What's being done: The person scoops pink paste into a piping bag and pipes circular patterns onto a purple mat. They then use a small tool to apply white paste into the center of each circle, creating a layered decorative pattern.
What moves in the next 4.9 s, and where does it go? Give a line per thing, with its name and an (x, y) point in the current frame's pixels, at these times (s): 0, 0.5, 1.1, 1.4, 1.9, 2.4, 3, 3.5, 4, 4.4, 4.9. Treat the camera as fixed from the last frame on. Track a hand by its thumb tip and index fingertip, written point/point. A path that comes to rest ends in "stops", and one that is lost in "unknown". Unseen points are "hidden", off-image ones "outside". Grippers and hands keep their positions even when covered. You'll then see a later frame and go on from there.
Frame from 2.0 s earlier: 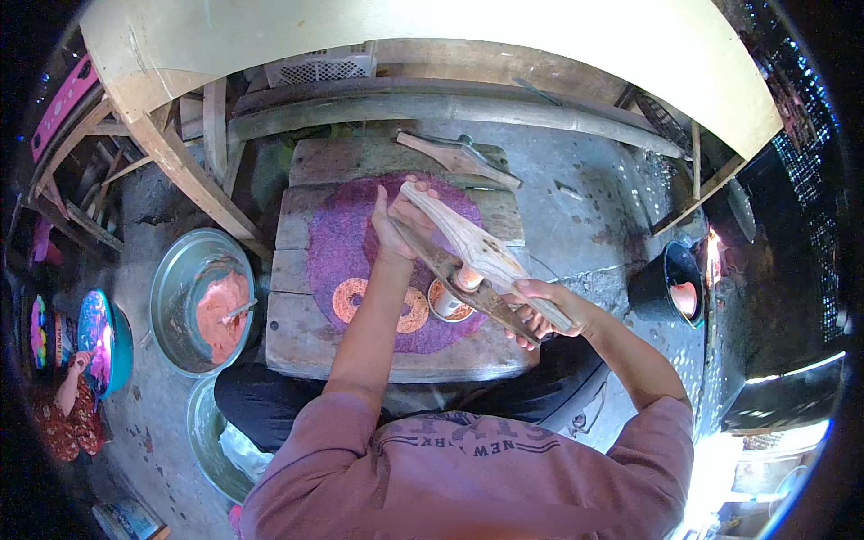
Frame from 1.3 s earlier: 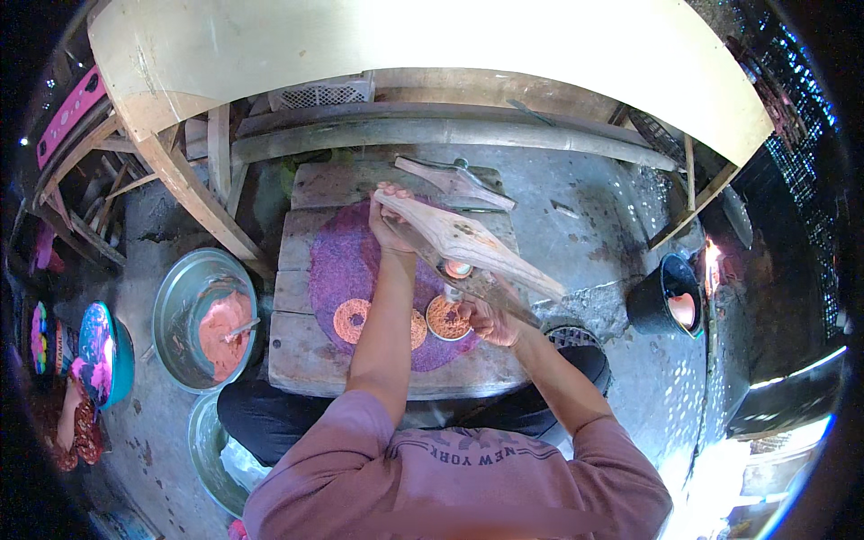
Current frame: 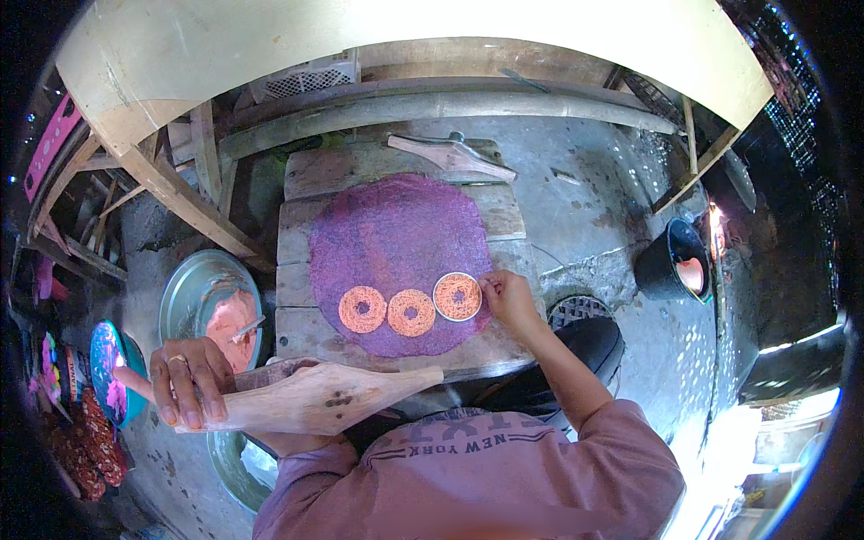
pale wooden press handle with plunger: (321, 400) (320, 409) (305, 426) (289, 332) (330, 200) (319, 209) (324, 236) (297, 211) (294, 232) (358, 208) (368, 224)
dark wooden press handle with tube: (290, 370) (279, 380) (258, 399) (285, 322) (324, 235) (321, 238) (325, 261) (358, 242) (352, 243) (347, 243) (365, 247)
white ring mold: (458, 296) (466, 284) (348, 260) (336, 268) (336, 268) (336, 268) (336, 268) (336, 268) (393, 256) (382, 270) (382, 270)
left hand: (112, 367)/(169, 422) (109, 374)/(171, 436) (107, 398)/(162, 448) (118, 299)/(148, 307) (223, 191)/(238, 177) (230, 199)/(239, 194) (229, 226)/(245, 219) (170, 197)/(176, 204) (153, 212)/(165, 222) (221, 176)/(247, 175) (266, 201)/(284, 200)
right hand: (482, 284)/(485, 287) (488, 265)/(495, 270) (362, 244)/(367, 242) (364, 276)/(350, 283) (369, 214)/(370, 238) (352, 228)/(363, 243) (359, 253)/(380, 270) (355, 247)/(364, 240) (407, 246)/(415, 242) (421, 195)/(414, 240) (403, 219)/(417, 254)

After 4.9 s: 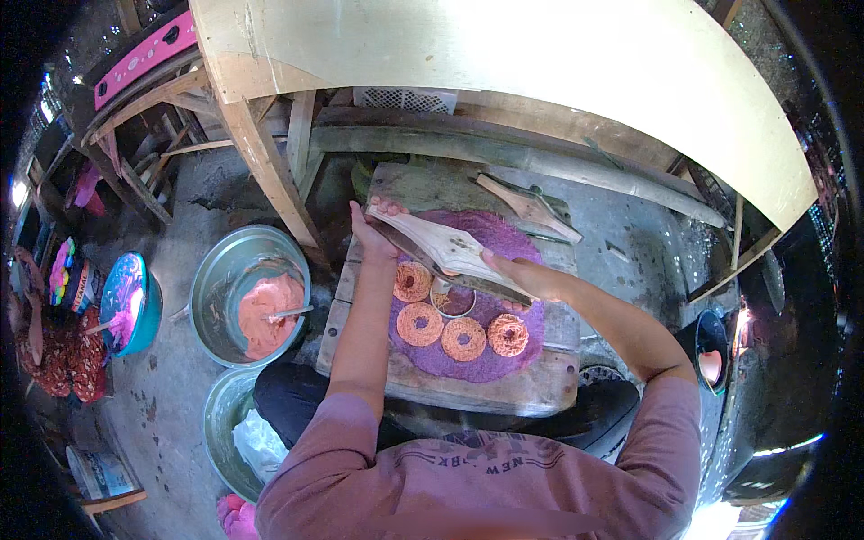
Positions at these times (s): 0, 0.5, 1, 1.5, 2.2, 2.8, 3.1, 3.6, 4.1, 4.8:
pale wooden press handle with plunger: (448, 250) (468, 270) (451, 243) (460, 239) (505, 245) (500, 253) (507, 274) (494, 262) (525, 254) (438, 362)
dark wooden press handle with tube: (439, 270) (461, 291) (447, 268) (465, 267) (493, 265) (492, 272) (498, 293) hidden hidden (434, 373)
white ring mold: (452, 296) (452, 296) (452, 296) (453, 294) (493, 295) stops
left hand: (353, 199)/(372, 204) (369, 222)/(393, 223) (345, 185)/(365, 194) (337, 148)/(346, 171) (391, 165)/(421, 183) (409, 202)/(428, 211) (417, 222)/(437, 229) (409, 198)/(423, 210) (510, 274)/(512, 239) (441, 363)/(445, 355)
right hand: (486, 254)/(483, 289) (505, 269)/(523, 310) (505, 243)/(491, 285) (468, 280)/(473, 274) (550, 244)/(530, 282) (534, 252)/(550, 294) (543, 272)/(558, 313) (526, 268)/(536, 302) (592, 257)/(574, 296) (409, 391)/(373, 354)

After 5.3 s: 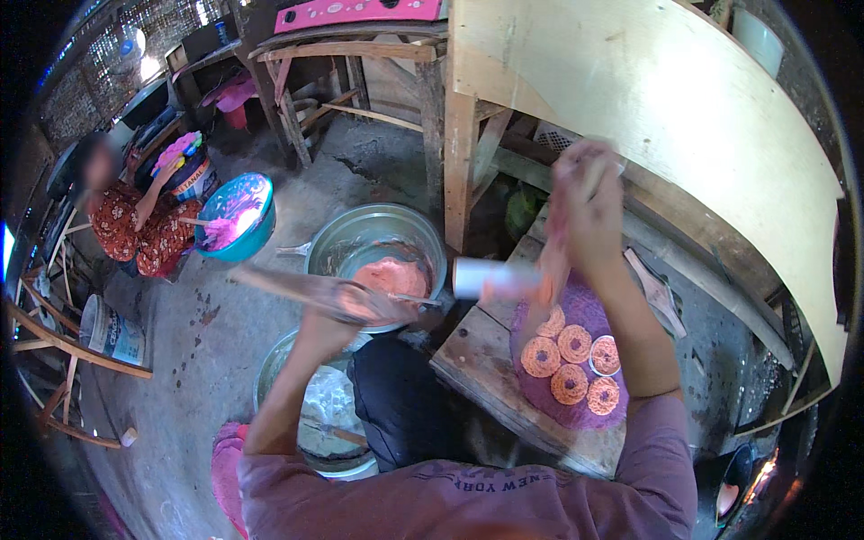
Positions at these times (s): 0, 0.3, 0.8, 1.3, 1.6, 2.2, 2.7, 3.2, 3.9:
pale wooden press handle with plunger: (553, 270) (359, 238) (309, 293) (276, 307) (277, 307) (287, 265) (272, 280) (289, 277) (279, 296)
dark wooden press handle with tube: (337, 297) (262, 292) (277, 289) (316, 289) (318, 283) (352, 262) (331, 264) (353, 272) (314, 251)
flat paste spatula: (416, 300) (416, 300) (406, 286) (411, 302) (427, 270) (389, 226) (388, 218) (394, 261) (403, 247)
left hand: (367, 318)/(369, 298) (281, 275)/(268, 253) (300, 282)/(277, 271) (333, 288)/(315, 275) (329, 276)/(317, 271) (378, 253)/(357, 238) (352, 251)/(332, 240) (374, 263)/(358, 246) (339, 241)/(330, 240)
right hand: (556, 169)/(565, 152) (438, 201)/(423, 204) (418, 290)/(421, 290) (420, 305)/(422, 304) (454, 274)/(437, 265) (437, 224)/(410, 213) (454, 226)/(430, 202) (437, 273)/(418, 258) (459, 263)/(448, 238)

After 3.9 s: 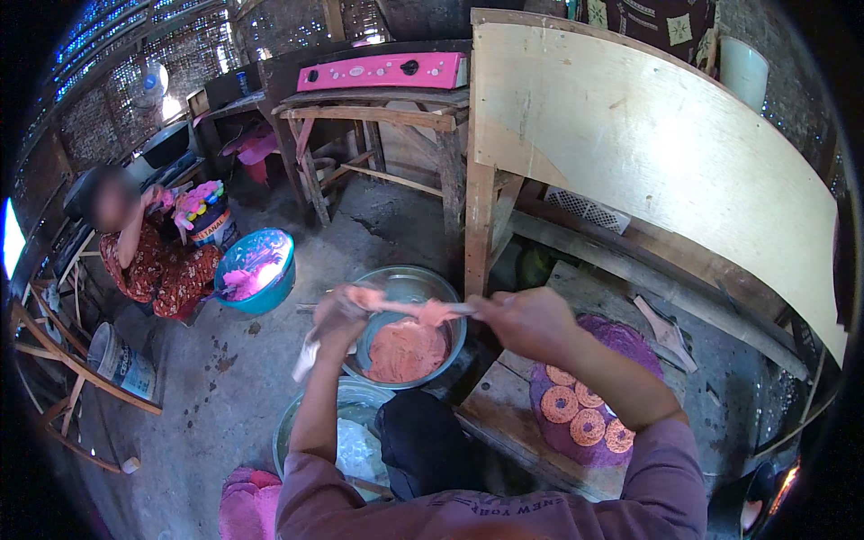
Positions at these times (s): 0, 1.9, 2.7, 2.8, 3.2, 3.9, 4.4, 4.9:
pale wooden press handle with plunger: (309, 351) (645, 379) (684, 415) (703, 414) (699, 370) (658, 360) (651, 373) (544, 449)
dark wooden press handle with tube: (344, 310) (521, 376) (640, 427) (647, 423) (663, 383) (637, 372) (620, 353) (521, 426)
white ring mold: (621, 398) (621, 398) (621, 398) (621, 398) (621, 398) (621, 398) (630, 391) (640, 383)
left hand: (368, 301)/(359, 301) (542, 372)/(539, 347) (633, 473)/(657, 438) (666, 425)/(686, 376) (655, 276)/(683, 288) (603, 286)/(624, 294) (578, 238)/(602, 277) (412, 364)/(472, 434)
right hand: (487, 322)/(476, 300) (649, 372)/(613, 362) (705, 470)/(639, 473) (717, 465)/(633, 484) (720, 395)/(663, 430) (674, 379)/(653, 408) (653, 391)/(646, 393) (642, 393)/(640, 397)

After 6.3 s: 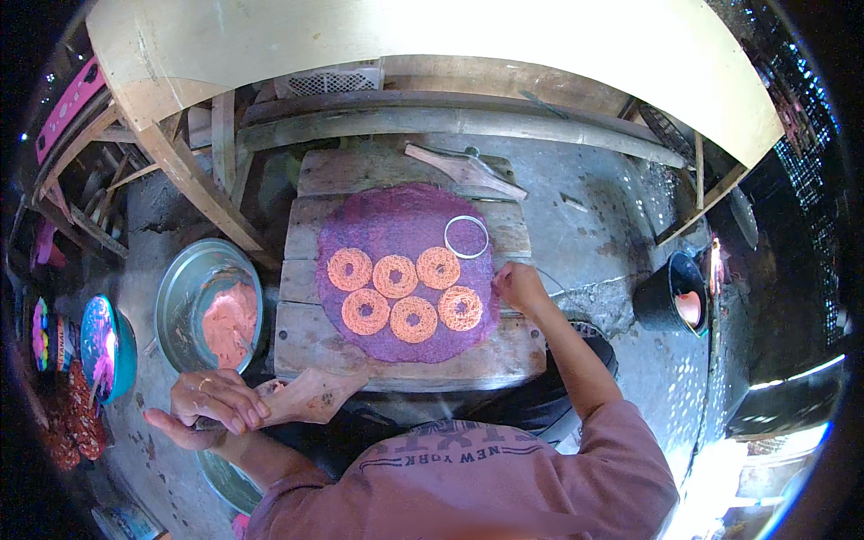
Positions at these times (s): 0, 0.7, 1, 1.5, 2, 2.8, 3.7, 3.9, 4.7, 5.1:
pale wooden press handle with plunger: (311, 397) (300, 431) (302, 439) (403, 339) (475, 249) (485, 271) (409, 331) (364, 415) (393, 420) (399, 415)
dark wooden press handle with tube: (267, 390) (257, 423) (257, 430) (372, 343) (454, 276) (470, 291) (386, 358) (344, 389) (368, 396) (374, 394)
white ring mold: (466, 236) (466, 236) (466, 236) (466, 236) (466, 236) (466, 236) (466, 236) (452, 315) stops
round purple mat: (408, 273) (399, 277) (388, 285) stops
left hand: (143, 415)/(232, 433) (132, 463)/(217, 479) (120, 463)/(207, 489) (170, 245)/(237, 298) (357, 190)/(389, 184) (374, 213)/(405, 213) (225, 193)/(256, 254) (166, 339)/(282, 418) (196, 386)/(335, 448) (201, 387)/(342, 446)
right hand: (493, 279)/(498, 283) (375, 355)/(380, 348) (394, 220)/(398, 210) (481, 287)/(456, 289) (517, 255)/(502, 302) (521, 280)/(527, 325) (461, 323)/(459, 287) (447, 307)/(446, 283) (450, 298)/(447, 291) (438, 313)/(436, 306)

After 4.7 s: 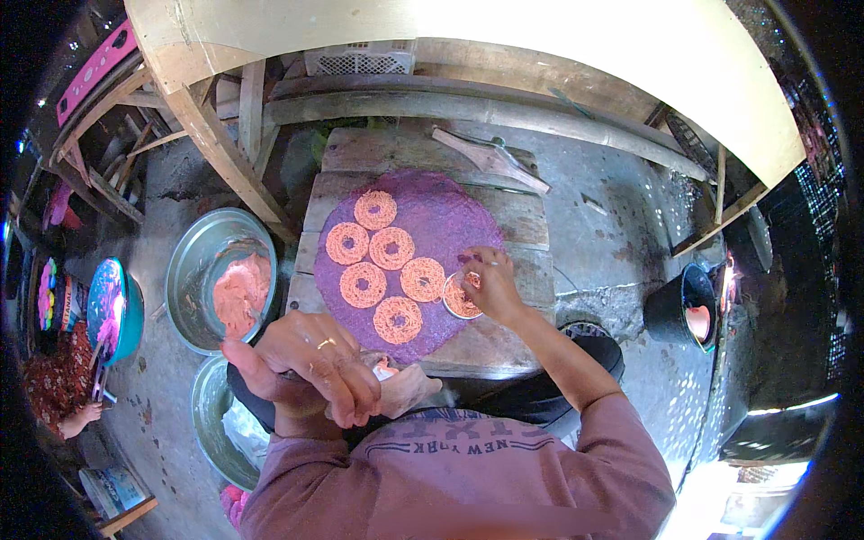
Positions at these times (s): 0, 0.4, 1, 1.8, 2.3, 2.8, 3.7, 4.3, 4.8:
pale wooden press handle with plunger: (401, 391) (408, 386) (405, 390) (398, 398) (482, 200) (463, 203) (460, 207) (362, 330) (344, 392)
dark wooden press handle with tube: (378, 364) (385, 362) (381, 365) (373, 371) (454, 223) (450, 222) (438, 213) (389, 276) (321, 368)
white ring mold: (464, 294) (464, 294) (467, 294) (459, 249) stops
left hand: (203, 338)/(338, 416) (208, 339)/(345, 414) (199, 338)/(332, 415) (183, 330)/(315, 414) (331, 113)/(386, 119) (360, 152)/(391, 150) (363, 149)/(393, 154) (168, 195)/(228, 274) (181, 316)/(259, 385)
right hand: (465, 283)/(463, 277) (452, 297)/(451, 291) (472, 313)/(469, 268) (467, 264)/(466, 225) (523, 227)/(492, 254) (493, 209)/(503, 257) (492, 220)/(503, 258) (480, 270)/(475, 265) (470, 273)/(465, 265)

